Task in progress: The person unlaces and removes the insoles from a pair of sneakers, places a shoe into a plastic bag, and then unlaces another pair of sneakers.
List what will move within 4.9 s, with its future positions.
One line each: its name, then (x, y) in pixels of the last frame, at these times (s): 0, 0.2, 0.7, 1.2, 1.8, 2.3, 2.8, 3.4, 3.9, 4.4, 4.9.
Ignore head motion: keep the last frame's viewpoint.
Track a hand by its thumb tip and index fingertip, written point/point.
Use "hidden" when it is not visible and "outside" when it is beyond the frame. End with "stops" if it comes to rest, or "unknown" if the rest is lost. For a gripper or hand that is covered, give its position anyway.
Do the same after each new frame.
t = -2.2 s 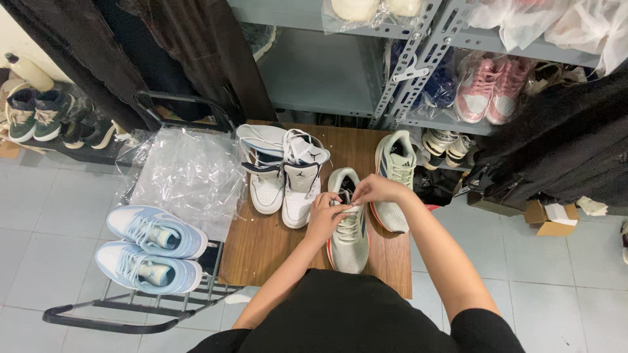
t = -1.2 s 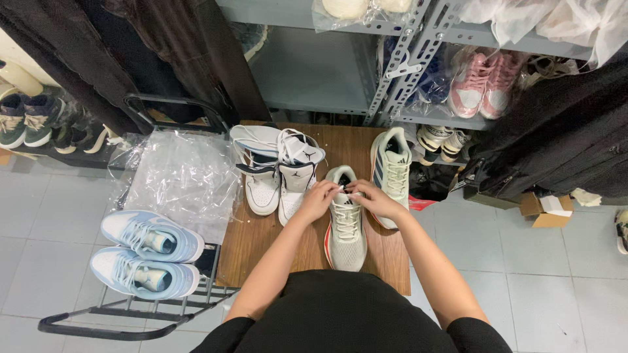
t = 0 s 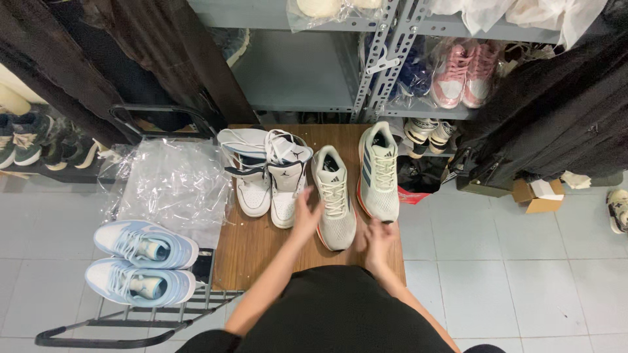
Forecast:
pale grey Adidas running shoe with orange sole: (334, 199) (333, 198) (350, 169) (374, 192) (367, 189) (353, 194) stops
pale grey Adidas running shoe with orange sole: (379, 173) (377, 172) (399, 178) (334, 183) (324, 189) (296, 222) stops
white translucent shoe bag: (175, 192) (175, 192) (175, 192) (175, 192) (175, 192) (175, 192) (175, 192) (140, 179) (223, 129) (356, 122) (391, 132)
pile of clear plastic bags: (167, 179) (167, 179) (167, 179) (167, 179) (167, 179) (167, 179) (135, 176) (111, 183) (142, 177) stops
left hand: (323, 204)/(309, 189) (338, 239)/(313, 222) (352, 205)/(340, 192) (361, 238)/(357, 217) (332, 226)/(325, 224) (292, 235)/(289, 226) (163, 198)/(161, 199) (180, 213)/(161, 195) (195, 219)/(184, 194) (289, 212)/(281, 193) (280, 213)/(277, 189)
right hand: (375, 222)/(384, 222) (392, 202)/(389, 204) (409, 225)/(408, 222) (346, 215)/(346, 215) (378, 226)/(374, 226) (355, 238)/(349, 245) (235, 219)/(239, 206) (191, 191)/(193, 188) (303, 99)/(301, 86) (485, 174)/(476, 118) (516, 208)/(524, 170)

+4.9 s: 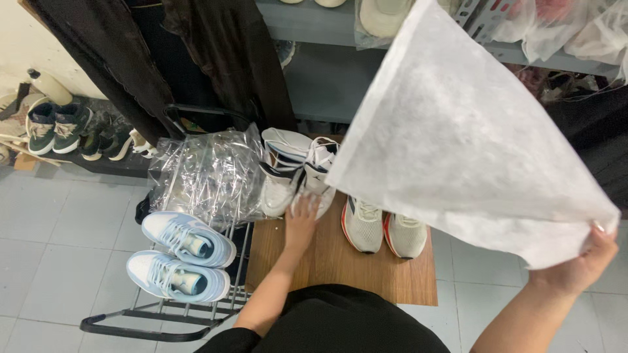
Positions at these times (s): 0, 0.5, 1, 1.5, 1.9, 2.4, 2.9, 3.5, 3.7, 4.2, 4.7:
pale grey Adidas running shoe with orange sole: (405, 233) (405, 233) (405, 233) (405, 233) (405, 233) (405, 233) (405, 233) (405, 233) (410, 214) (407, 253) (366, 271)
pale grey Adidas running shoe with orange sole: (363, 224) (363, 224) (363, 224) (363, 224) (363, 224) (363, 224) (363, 224) (363, 224) (380, 215) (402, 217) (402, 238)
white translucent shoe bag: (461, 152) (395, 154) (357, 170) (322, 171) (323, 185) (324, 175) (374, 167) (355, 125) (352, 135) (360, 112) (372, 145)
left hand: (316, 221)/(317, 197) (282, 164)/(312, 156) (284, 154)/(286, 159) (366, 204)/(366, 198) (363, 224)/(359, 221) (340, 188)/(336, 192) (391, 214)/(396, 203) (328, 147)/(343, 132) (325, 150)/(341, 128) (354, 133)/(375, 107) (412, 187)/(434, 186)
right hand: (591, 235)/(595, 199) (489, 202)/(487, 193) (436, 187)/(434, 180) (371, 199)/(375, 180) (378, 212)/(371, 211) (380, 213)/(401, 207) (344, 174)/(340, 161) (406, 168)/(385, 160) (395, 176)/(378, 175) (418, 215)/(409, 213) (386, 264)/(387, 252)

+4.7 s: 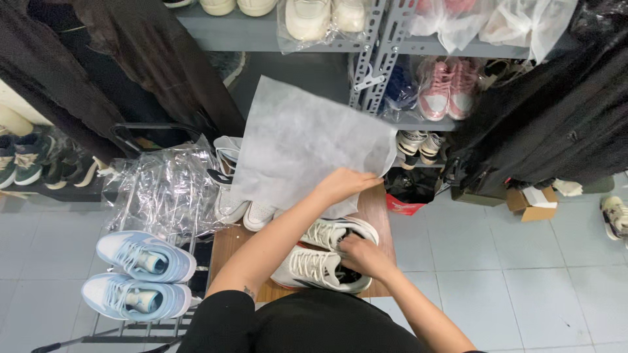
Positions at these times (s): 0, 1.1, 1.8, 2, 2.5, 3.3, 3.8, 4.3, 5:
pale grey Adidas running shoe with orange sole: (337, 233) (415, 204) (414, 200) (393, 201) (381, 218) (362, 200) (375, 196) (441, 203) (404, 242)
white translucent shoe bag: (309, 147) (300, 160) (285, 157) (287, 160) (278, 158) (268, 149) (281, 168) (324, 137) (311, 165)
left hand: (360, 184)/(380, 181) (347, 177)/(359, 165) (326, 163)/(333, 152) (316, 153)/(319, 150) (288, 177)/(288, 164) (273, 196)/(278, 171) (287, 214)/(300, 184) (341, 191)/(357, 179) (314, 208)/(322, 174)
right hand: (343, 262)/(343, 249) (463, 216)/(453, 215) (468, 214)/(448, 214) (445, 211)/(434, 210) (435, 218)/(431, 217) (424, 196)/(412, 198) (428, 193)/(416, 192) (478, 237)/(466, 227) (456, 260)/(446, 256)

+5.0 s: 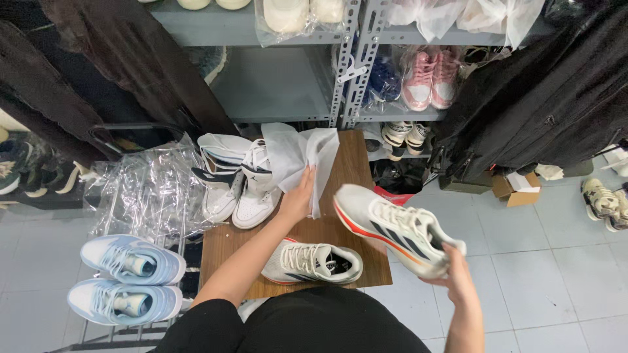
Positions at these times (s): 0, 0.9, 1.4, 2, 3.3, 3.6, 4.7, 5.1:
pale grey Adidas running shoe with orange sole: (395, 230) (352, 227) (350, 232) (350, 232) (346, 213) (322, 197) (319, 161) (329, 169)
white translucent shoe bag: (300, 159) (301, 156) (297, 164) (296, 93) (290, 134) (278, 134) (308, 154) (328, 171)
left hand: (306, 202)/(312, 168) (302, 201)/(307, 176) (306, 204)/(323, 181) (267, 143)/(268, 139) (301, 193)/(312, 179) (310, 200)/(321, 177) (301, 218)/(317, 204) (293, 215)/(286, 202)
right hand: (447, 245)/(437, 242) (374, 253)/(386, 240) (324, 187)/(323, 181) (308, 130)/(328, 94) (377, 217)/(367, 212) (346, 202)/(339, 192) (337, 178)/(339, 169) (348, 193)/(353, 181)

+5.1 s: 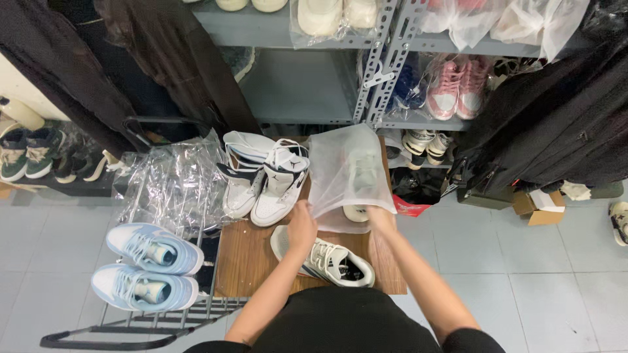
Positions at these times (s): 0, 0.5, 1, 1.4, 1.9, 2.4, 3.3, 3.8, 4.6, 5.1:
pale grey Adidas running shoe with orange sole: (329, 261) (329, 261) (322, 260) (354, 270) (351, 230) (353, 231) (346, 228) (347, 210) (347, 190) (336, 176)
left hand: (312, 215)/(306, 202) (317, 220)/(312, 209) (309, 208)/(299, 199) (309, 213)/(301, 202) (316, 217)/(309, 210) (322, 223)/(318, 216) (317, 209)/(309, 200) (336, 222)/(333, 216) (328, 222)/(316, 215) (315, 228)/(313, 226)
right hand: (367, 197)/(373, 186) (369, 208)/(380, 197) (347, 272)/(347, 254) (400, 297)/(390, 275) (385, 251)/(379, 242) (384, 249)/(378, 239) (357, 263)/(364, 250) (359, 244)/(368, 229) (359, 227)/(369, 217) (334, 207)/(345, 193)

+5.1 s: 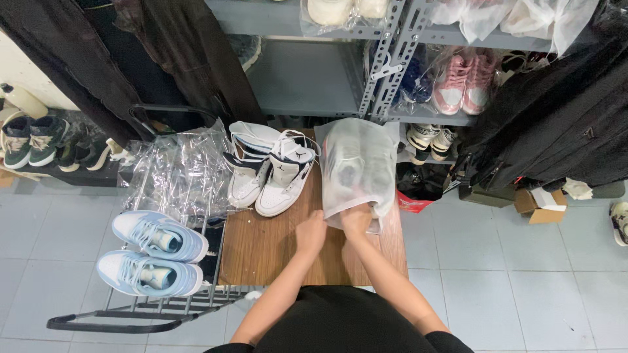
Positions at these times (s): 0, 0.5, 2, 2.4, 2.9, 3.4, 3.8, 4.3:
pale grey Adidas running shoe with orange sole: (378, 167) (378, 167) (378, 167) (378, 167) (401, 185) (378, 190) (379, 196) (384, 198)
white translucent shoe bag: (357, 169) (356, 178) (362, 179) (361, 182) (360, 184) stops
left hand: (322, 220)/(320, 219) (323, 228)/(318, 224) (304, 215)/(304, 223) (339, 238)/(341, 249) (362, 244)/(361, 253) (341, 247)/(345, 255) (340, 245)/(346, 252) (342, 240)/(346, 251)
right hand: (341, 200)/(353, 186) (346, 215)/(356, 202) (406, 239)/(396, 237) (388, 245)/(384, 247) (373, 236)/(366, 244) (352, 239)/(351, 244) (343, 250)/(337, 255) (345, 249)/(344, 255)

